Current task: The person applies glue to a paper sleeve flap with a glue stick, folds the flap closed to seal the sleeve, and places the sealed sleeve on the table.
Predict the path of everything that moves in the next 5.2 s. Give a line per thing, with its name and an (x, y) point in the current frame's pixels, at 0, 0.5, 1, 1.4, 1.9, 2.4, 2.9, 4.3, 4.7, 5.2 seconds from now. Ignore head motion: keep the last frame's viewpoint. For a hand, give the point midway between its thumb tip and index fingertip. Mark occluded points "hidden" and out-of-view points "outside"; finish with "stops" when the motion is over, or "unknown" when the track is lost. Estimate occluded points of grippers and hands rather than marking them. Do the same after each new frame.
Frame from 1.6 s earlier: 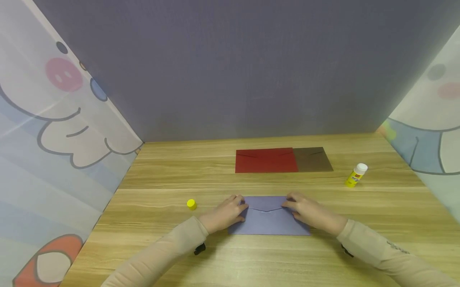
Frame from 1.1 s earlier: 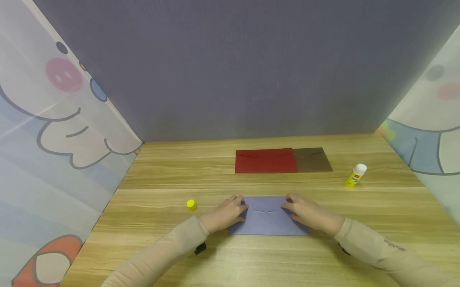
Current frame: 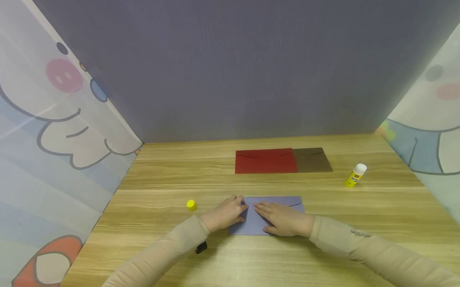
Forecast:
left hand: (246, 218) (246, 218) (246, 218) (246, 218) (246, 218) (246, 218) (246, 218) (245, 219) (236, 208) (227, 208)
right hand: (260, 224) (271, 223) (282, 221) (283, 219) (264, 223) (261, 223) (267, 222) (285, 213) (297, 206) (311, 206)

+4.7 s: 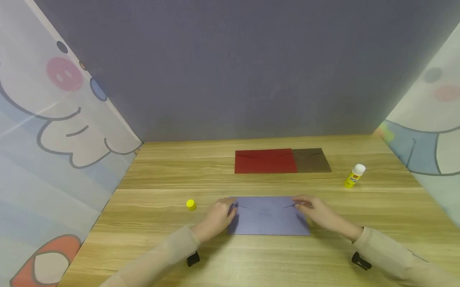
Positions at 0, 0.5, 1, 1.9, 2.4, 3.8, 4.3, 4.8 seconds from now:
purple envelope: (268, 215) (268, 215) (267, 215) (264, 201) (252, 171) (240, 161) stops
left hand: (236, 208) (227, 208) (227, 211) (223, 202) (214, 170) (211, 161) (212, 165) (216, 167)
right hand: (296, 206) (310, 206) (310, 209) (304, 199) (290, 169) (269, 160) (267, 165) (264, 165)

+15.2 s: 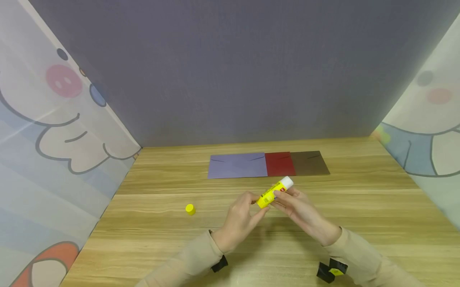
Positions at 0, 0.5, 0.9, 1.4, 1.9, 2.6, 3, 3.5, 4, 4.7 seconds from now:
yellow and white glue stick: (275, 192) (275, 194) (276, 197) (276, 196) (276, 192) (276, 196) (276, 195) (276, 196) (276, 196) (286, 196)
left hand: (265, 208) (265, 210) (265, 212) (265, 211) (267, 207) (265, 213) (266, 211) (265, 212) (266, 211) (240, 215)

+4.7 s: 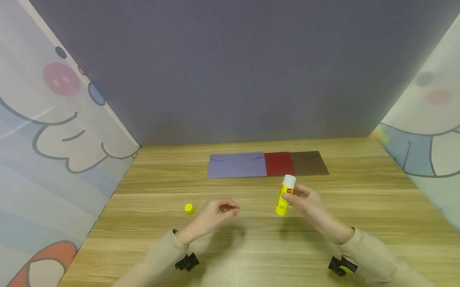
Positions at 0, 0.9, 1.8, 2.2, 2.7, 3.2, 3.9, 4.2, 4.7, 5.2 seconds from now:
yellow and white glue stick: (285, 195) (294, 202) (296, 203) (294, 202) (289, 200) (283, 201) (276, 204) stops
yellow glue stick cap: (189, 209) (189, 209) (191, 208) (202, 197) (221, 193) (239, 195) (251, 200) (253, 202) (255, 203) (258, 205)
left hand: (239, 215) (195, 211) (188, 211) (201, 201) (219, 196) (236, 196) (247, 200) (250, 202) (252, 204) (255, 208)
right hand: (282, 193) (291, 203) (293, 204) (291, 205) (285, 205) (280, 206) (273, 210) (271, 209) stops

